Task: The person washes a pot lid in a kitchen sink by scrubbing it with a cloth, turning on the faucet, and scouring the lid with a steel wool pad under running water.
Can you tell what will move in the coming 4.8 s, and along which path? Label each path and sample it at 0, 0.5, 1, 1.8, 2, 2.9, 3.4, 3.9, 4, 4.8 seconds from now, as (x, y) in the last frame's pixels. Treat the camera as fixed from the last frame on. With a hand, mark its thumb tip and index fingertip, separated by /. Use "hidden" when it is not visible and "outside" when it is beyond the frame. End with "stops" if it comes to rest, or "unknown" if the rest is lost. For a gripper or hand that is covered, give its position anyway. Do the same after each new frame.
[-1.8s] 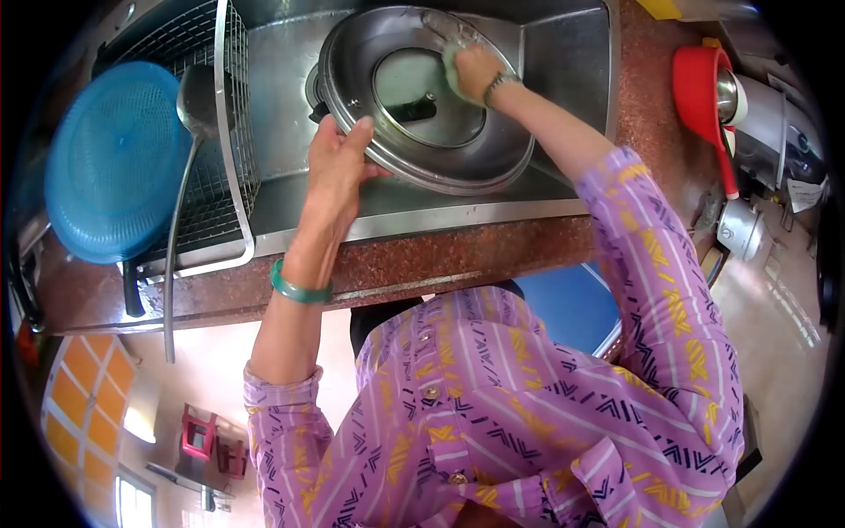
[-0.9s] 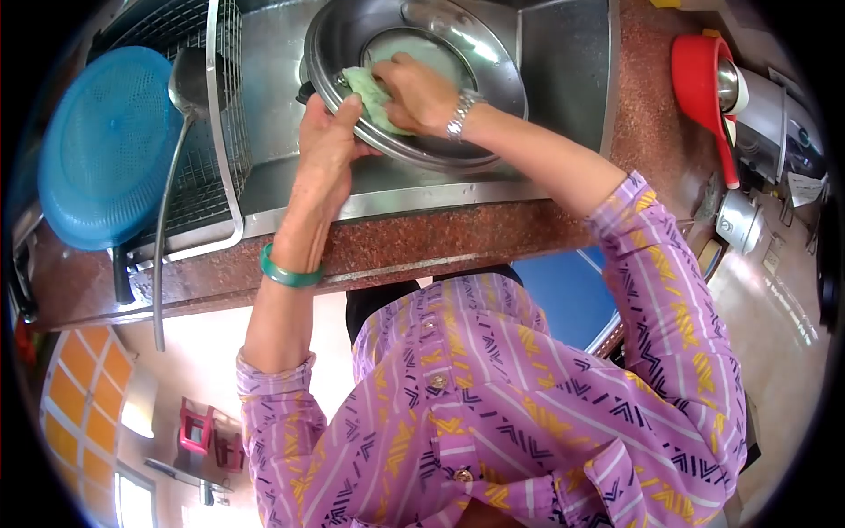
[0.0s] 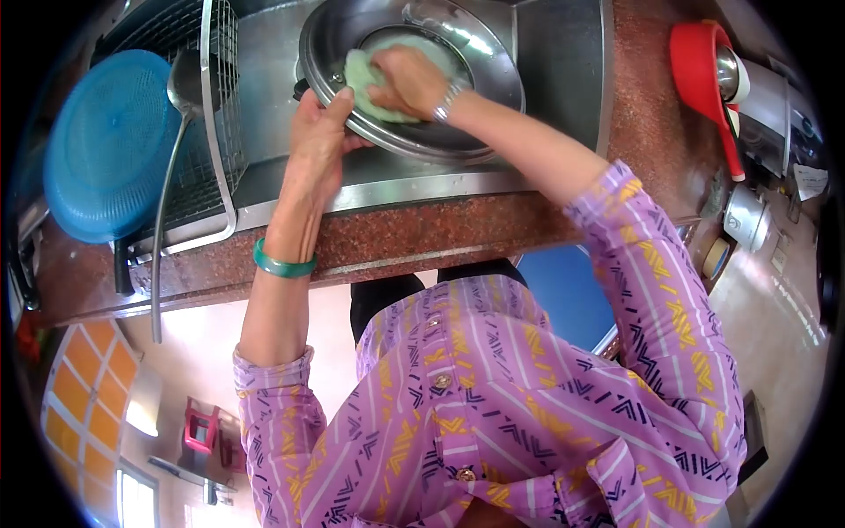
steel pot lid with glass center: (412, 71) (412, 71) (413, 75) (414, 74) (414, 73) (422, 74) (426, 77) (432, 72) stops
light green dishcloth: (366, 82) (375, 87) (380, 80) (352, 55) (382, 82) (382, 75) (376, 18) (361, 75) (349, 47) outside
left hand: (351, 87)/(357, 83) (357, 85)/(362, 84) (353, 86)/(359, 85) (353, 87)/(358, 84) (352, 86)/(358, 85) (365, 88)/(366, 87) (361, 86)/(363, 84) (357, 86)/(365, 85) (351, 87)/(355, 89) (375, 92)/(367, 86)
right hand: (370, 91)/(379, 73) (389, 96)/(390, 76) (380, 73)/(377, 58) (356, 80)/(375, 59) (386, 102)/(402, 77) (383, 102)/(405, 78) (379, 24)/(390, 17) (371, 87)/(378, 78) (360, 51)/(368, 47) (400, 2)/outside

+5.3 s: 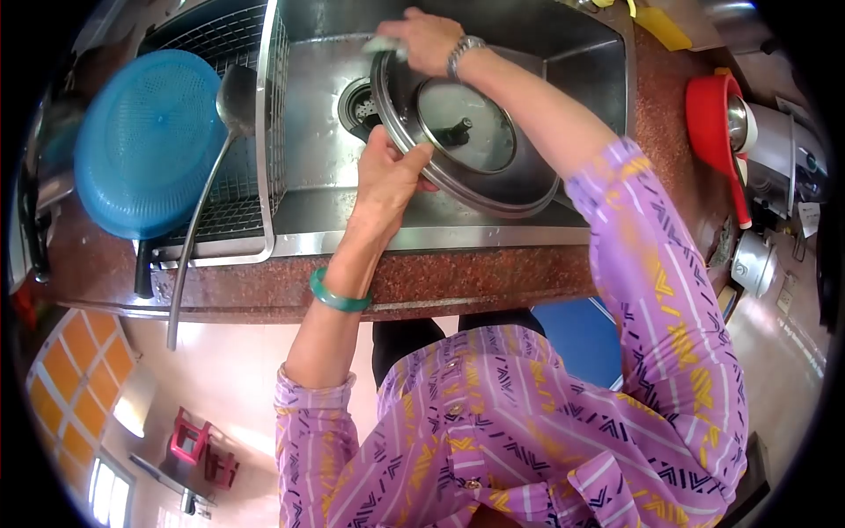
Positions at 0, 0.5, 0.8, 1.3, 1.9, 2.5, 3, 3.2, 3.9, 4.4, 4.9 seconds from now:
steel pot lid with glass center: (462, 129) (464, 128) (475, 127) (482, 122) (483, 120) (483, 111) (463, 113) (466, 115) (467, 118) (461, 118) (464, 125)
light green dishcloth: (384, 44) (405, 39) (411, 66) (426, 37) (382, 86) (423, 31) (477, 133) (449, 77) (434, 46) (457, 178) (418, 162)
left hand: (429, 145)/(419, 134) (426, 144)/(412, 141) (381, 117)/(392, 123) (443, 158)/(428, 151) (424, 118)/(418, 119) (448, 130)/(449, 122) (402, 127)/(404, 121) (403, 124)/(407, 117) (401, 125)/(405, 122) (386, 120)/(388, 123) (392, 120)/(390, 119)
right hand: (405, 50)/(380, 37) (416, 47)/(399, 31) (419, 69)/(399, 55) (441, 47)/(423, 30) (401, 85)/(370, 74) (441, 44)/(427, 23) (501, 160)/(494, 152) (466, 94)/(461, 86) (441, 59)/(431, 44) (473, 176)/(472, 168) (441, 167)/(437, 157)

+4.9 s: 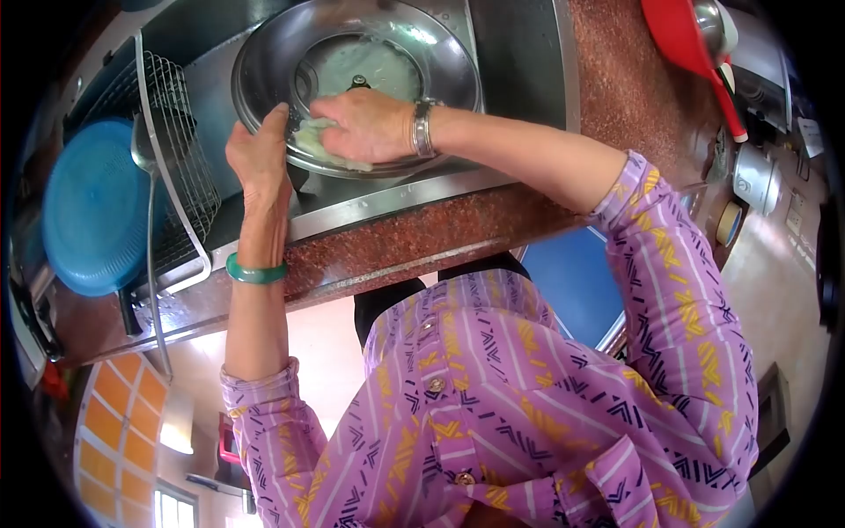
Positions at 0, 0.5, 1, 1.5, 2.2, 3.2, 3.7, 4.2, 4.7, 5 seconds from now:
steel pot lid with glass center: (358, 84) (356, 88) (350, 88) (396, 65) (380, 40) (366, 32) (388, 16) (408, 15) (351, 19) (352, 14)
light green dishcloth: (317, 140) (374, 150) (453, 46) (513, 18) outside outside outside outside outside (466, 3)
left hand: (277, 109)/(280, 107) (265, 111)/(236, 116) (439, 136)/(406, 103) (383, 121)/(381, 111) (318, 20)/(300, 53) outside/(235, 26) outside/(275, 8) outside/(265, 23) outside/(232, 39) outside/(227, 37)
right hand: (340, 138)/(339, 127) (396, 150)/(396, 137) (460, 35)/(448, 39) (534, 15)/(509, 7) outside outside outside outside outside outside/(470, 5)

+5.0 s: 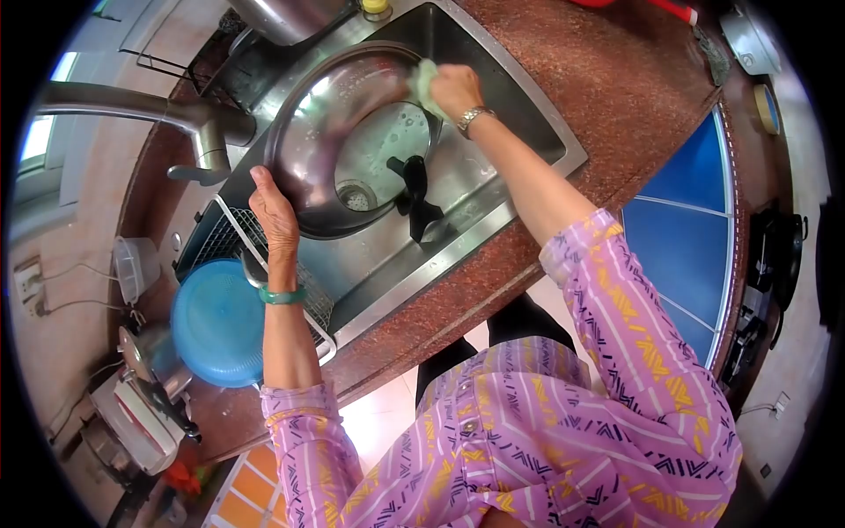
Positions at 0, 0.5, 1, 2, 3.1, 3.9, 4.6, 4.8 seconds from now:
steel pot lid with glass center: (357, 140) (363, 129) (362, 134) (361, 143) (343, 155) (362, 146) (354, 159) (358, 156)
light green dishcloth: (425, 86) (437, 81) (319, 195) (305, 178) hidden hidden (321, 95) (324, 91)
left hand: (253, 167)/(285, 186) (262, 142)/(297, 156) (251, 127)/(311, 124) (249, 146)/(306, 129) (277, 119)/(301, 116) (291, 145)/(305, 130) (271, 127)/(296, 117) (274, 124)/(300, 118)
right hand: (422, 65)/(430, 84) (436, 70)/(443, 74) (335, 214)/(318, 203) (316, 171)/(321, 167) (297, 145)/(285, 139) (361, 60)/(363, 53) (325, 99)/(327, 92) (311, 135)/(297, 131)

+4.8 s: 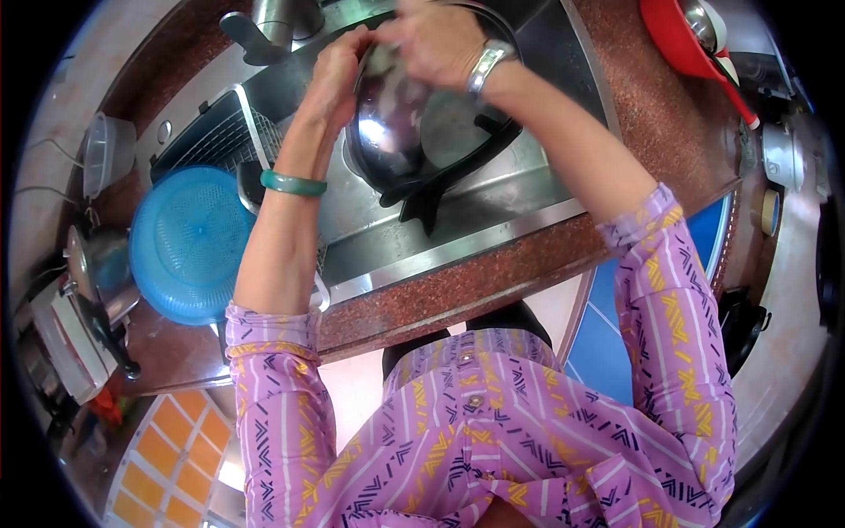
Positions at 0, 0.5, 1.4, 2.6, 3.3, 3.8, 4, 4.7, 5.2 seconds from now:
steel pot lid with glass center: (436, 100) (432, 103) (440, 104) (446, 100) (451, 98) (454, 101) stops
light green dishcloth: (429, 20) (441, 16) (434, 34) (434, 35) (408, 34) (428, 18) (425, 21) (404, 39) (414, 56)
left hand: (359, 27)/(386, 34) (356, 31)/(380, 41) (374, 57)/(383, 50) (383, 52)/(393, 42) (388, 48)/(406, 40) (385, 49)/(402, 41) (384, 47)/(402, 39) (385, 38)/(406, 36) (376, 29)/(405, 32)
right hand: (399, 56)/(383, 45) (445, 10)/(453, 11) (451, 27)/(443, 22) (445, 35)/(441, 26) (415, 32)/(422, 9) (425, 21)/(435, 8) (413, 29)/(427, 14) (415, 38)/(416, 29) (421, 68)/(421, 59)

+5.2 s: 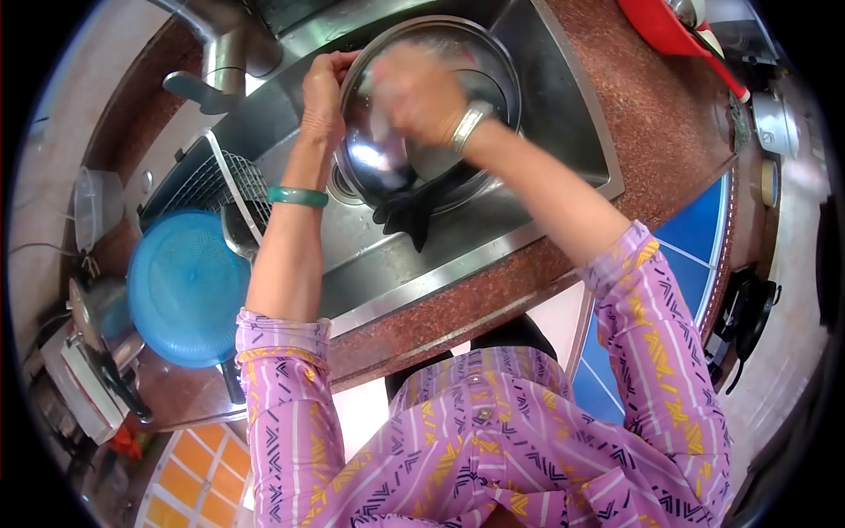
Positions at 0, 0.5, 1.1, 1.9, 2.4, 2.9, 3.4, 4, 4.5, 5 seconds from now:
steel pot lid with glass center: (430, 116) (427, 114) (429, 117) (432, 118) (429, 120) (417, 131) (425, 139) (414, 138) (421, 127) (429, 127)
light green dishcloth: (375, 79) (474, 43) (477, 50) (481, 59) (471, 68) (414, 95) (369, 151) (430, 99) (474, 66) (532, 129)
left hand: (335, 55)/(366, 53) (334, 58)/(358, 54) (306, 86)/(363, 93) (352, 91)/(357, 99) (341, 94)/(354, 107) (316, 114)/(347, 124) (317, 60)/(372, 81) (305, 88)/(365, 83) (359, 100)/(355, 96) (363, 104)/(353, 105)
right hand: (384, 90)/(382, 80) (479, 29)/(487, 29) (361, 148)/(352, 142) (477, 55)/(478, 45) (467, 51)/(466, 40) (407, 72)/(400, 65) (407, 146)/(367, 157) (373, 171)/(363, 178) (482, 64)/(481, 59) (531, 122)/(534, 109)

